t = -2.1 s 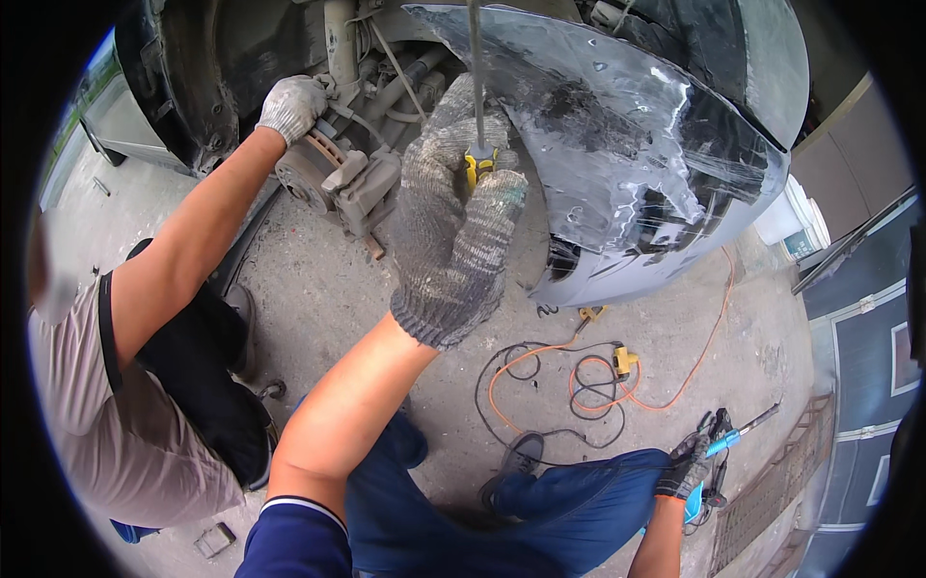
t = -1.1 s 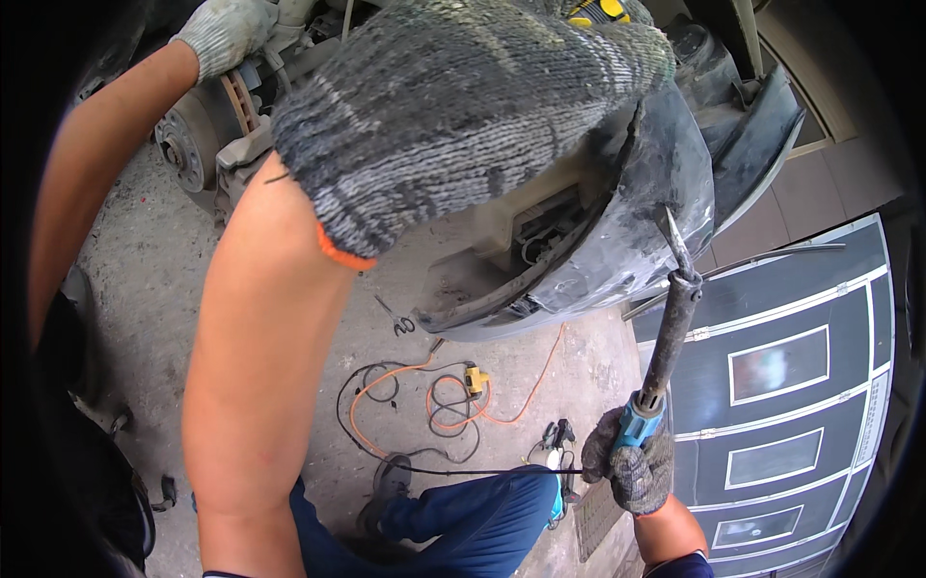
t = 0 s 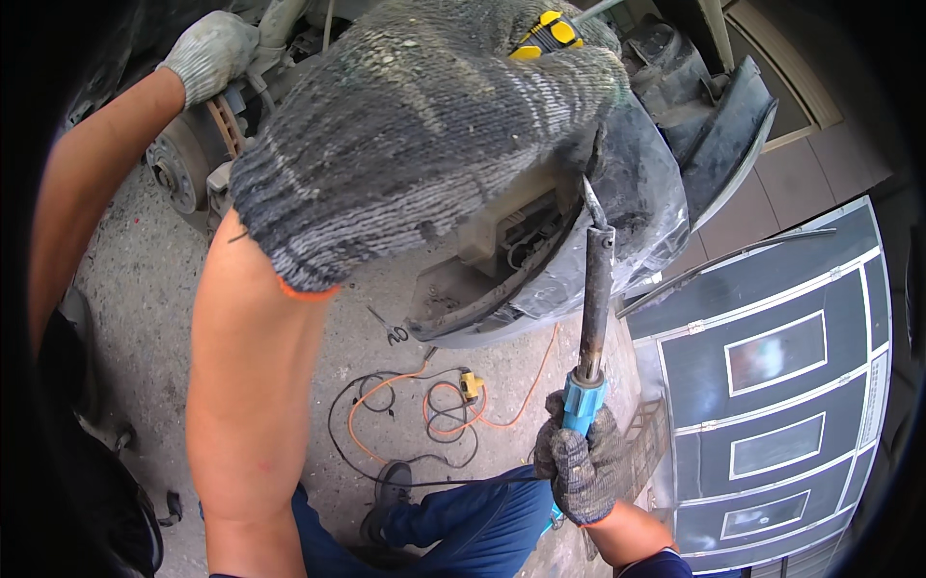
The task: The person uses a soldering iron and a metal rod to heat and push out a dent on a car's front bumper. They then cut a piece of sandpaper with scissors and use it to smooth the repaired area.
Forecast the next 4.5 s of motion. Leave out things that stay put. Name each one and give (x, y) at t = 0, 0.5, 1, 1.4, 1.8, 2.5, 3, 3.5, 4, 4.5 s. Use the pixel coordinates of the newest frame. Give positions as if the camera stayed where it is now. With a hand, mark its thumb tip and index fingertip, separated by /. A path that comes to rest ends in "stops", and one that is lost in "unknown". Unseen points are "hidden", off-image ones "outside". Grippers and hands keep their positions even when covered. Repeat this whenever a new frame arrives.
blue-handled soldering iron: (590, 361) (584, 366) (587, 364) (584, 361) (582, 360) (578, 368) (580, 370) (576, 370) stops
yellow and black screwdriver: hidden hidden hidden hidden hidden (564, 68) (551, 60) (539, 58) (547, 61) (536, 52)

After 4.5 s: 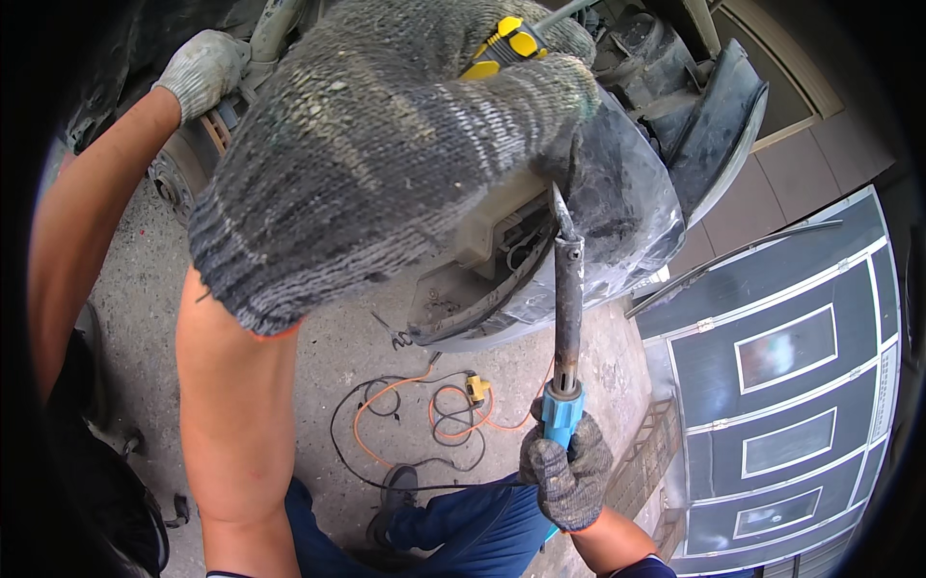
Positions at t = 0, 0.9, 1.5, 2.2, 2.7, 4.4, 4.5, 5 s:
blue-handled soldering iron: (566, 370) (591, 358) (590, 348) (587, 354) (588, 353) (571, 354) stops
yellow and black screwdriver: (519, 38) (513, 32) (509, 30) (512, 27) (515, 28) (551, 30) (559, 32) (556, 38)
left hand: (235, 65)/(235, 59) (235, 73)/(232, 71) (235, 74)/(231, 75) (237, 74)/(233, 75) (243, 74)/(241, 73) (321, 91)/(318, 90) (328, 88)/(324, 87) (300, 84)/(297, 82)
right hand: (535, 442)/(537, 418) (572, 412)/(557, 388) (577, 402)/(557, 379) (572, 411)/(556, 384) (574, 408)/(557, 383) (545, 430)/(541, 396) (549, 426)/(542, 393) (554, 433)/(546, 395)

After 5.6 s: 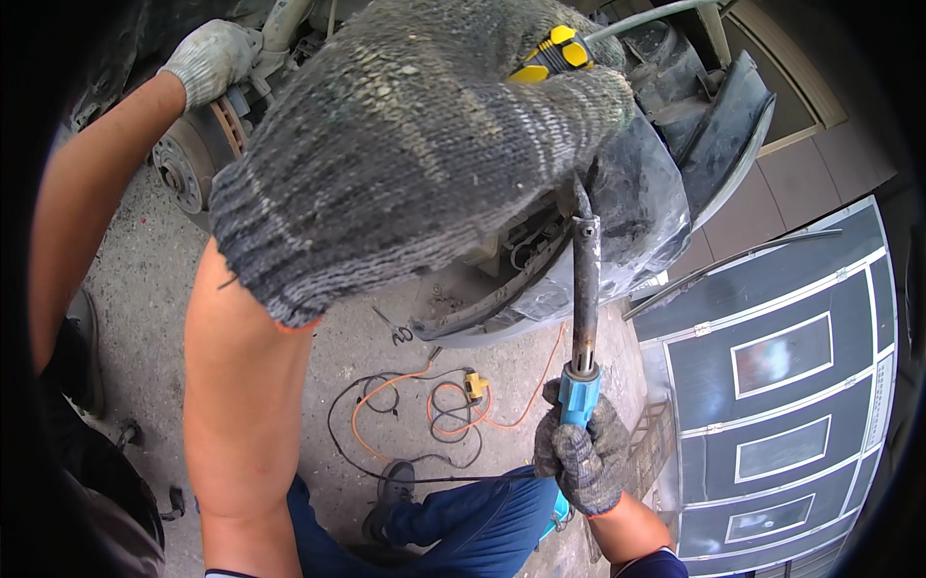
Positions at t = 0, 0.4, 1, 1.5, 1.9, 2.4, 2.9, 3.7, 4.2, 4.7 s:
blue-handled soldering iron: (583, 353) (587, 356) (592, 354) (597, 353) (600, 354) (598, 355) (604, 342) (592, 360) (592, 419) (619, 446)
yellow and black screwdriver: (570, 48) (560, 39) (559, 33) (557, 43) (557, 40) (567, 54) (565, 50) (564, 48) (417, 73) (566, 261)
left hand: (242, 58)/(238, 58) (269, 57)/(266, 55) (505, 73)/(504, 69) (539, 73)/(542, 61) (565, 61)/(569, 43) (594, 112)/(597, 69) (597, 111)/(615, 58) (602, 117)/(607, 75) (463, 106)/(472, 98) (605, 265)/(550, 184)
right hand: (563, 428)/(549, 392) (568, 431)/(554, 396) (576, 432)/(560, 394) (592, 431)/(565, 397) (595, 434)/(565, 398) (589, 434)/(563, 397) (591, 429)/(565, 390) (580, 438)/(559, 403) (570, 486)/(555, 451) (595, 495)/(584, 469)

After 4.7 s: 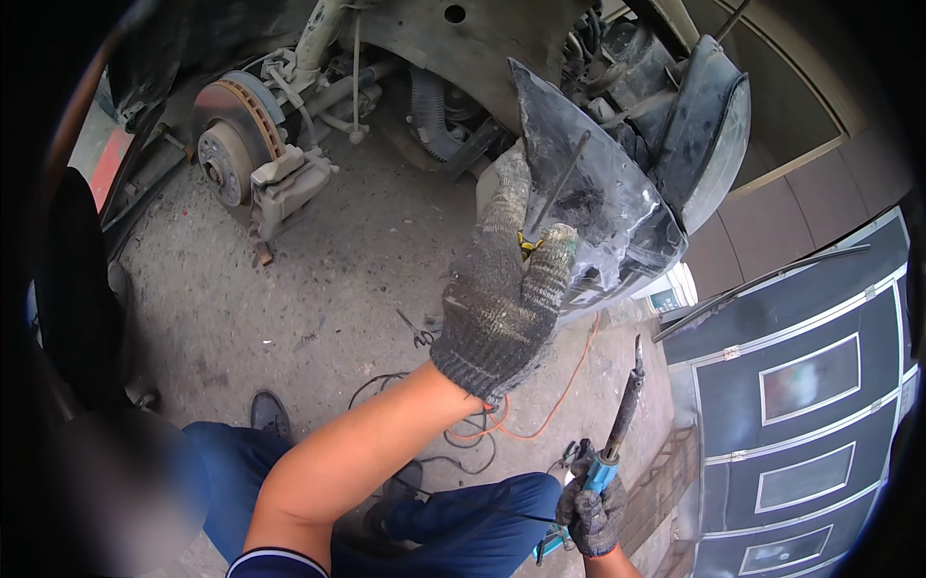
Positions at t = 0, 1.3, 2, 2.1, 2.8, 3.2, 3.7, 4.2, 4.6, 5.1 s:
blue-handled soldering iron: (613, 445) (619, 457) (640, 412) (639, 408) (642, 394) (640, 379) (571, 269) (559, 255) (564, 247) (569, 243)
yellow and black screwdriver: (532, 237) (462, 177) (448, 184) (451, 180) (451, 122) (456, 142) (388, 102) (385, 97) (385, 94) (379, 86)
left hand: (566, 238)/(519, 172) (509, 181)/(505, 174) (497, 189)/(481, 148) (505, 190)/(486, 147) (510, 134)/(507, 92) (496, 145)/(486, 98) (465, 97)/(461, 50) (457, 89)/(456, 48) (449, 85)/(456, 47) (451, 86)/(463, 44)
right hand: (583, 493)/(578, 468) (594, 500)/(583, 477) (622, 452)/(605, 421) (624, 449)/(604, 418) (621, 437)/(606, 403) (620, 423)/(603, 386) (571, 336)/(553, 334) (569, 315)/(551, 328) (574, 305)/(551, 319) (581, 301)/(560, 321)

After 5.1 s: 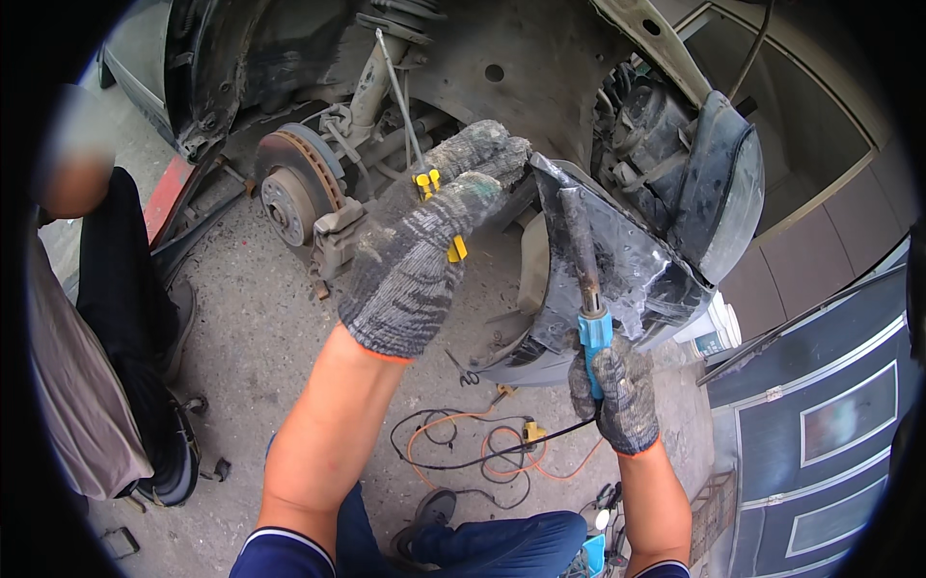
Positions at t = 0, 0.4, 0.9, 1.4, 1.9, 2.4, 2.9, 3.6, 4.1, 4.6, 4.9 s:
blue-handled soldering iron: (592, 299) (596, 308) (589, 303) (589, 303) (593, 307) (588, 306) (589, 307) (578, 312) (585, 325) stops
right hand: (600, 351)/(583, 368) (604, 364)/(574, 355) (599, 362)/(576, 355) (599, 356)/(574, 352) (601, 360)/(580, 363) (595, 361)/(574, 368) (597, 361)/(573, 368) (584, 371)/(560, 361) (589, 376)/(564, 366) (583, 371)/(564, 379) (584, 374)/(562, 385)

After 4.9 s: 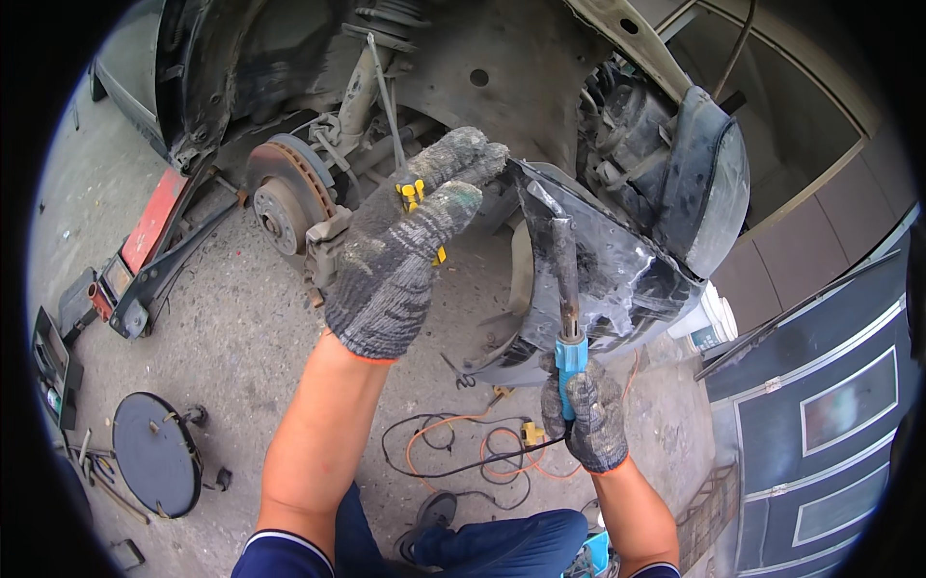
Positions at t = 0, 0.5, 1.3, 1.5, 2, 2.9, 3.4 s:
blue-handled soldering iron: (570, 324) (557, 319) (613, 471) (627, 486) (614, 496) stops
yellow and black screwdriver: (409, 189) (406, 189) (484, 318) (517, 322) (536, 366) (589, 292) (616, 356)
left hand: (462, 196)/(470, 145) (466, 195)/(470, 144) (501, 290)/(523, 242) (519, 301)/(550, 260) (538, 340)/(571, 303) (583, 278)/(628, 230) (610, 341)/(653, 313)
right hand: (574, 371)/(553, 383) (568, 374)/(547, 378) (601, 487)/(590, 481) (615, 497)/(606, 491) (604, 505)/(597, 498) stops

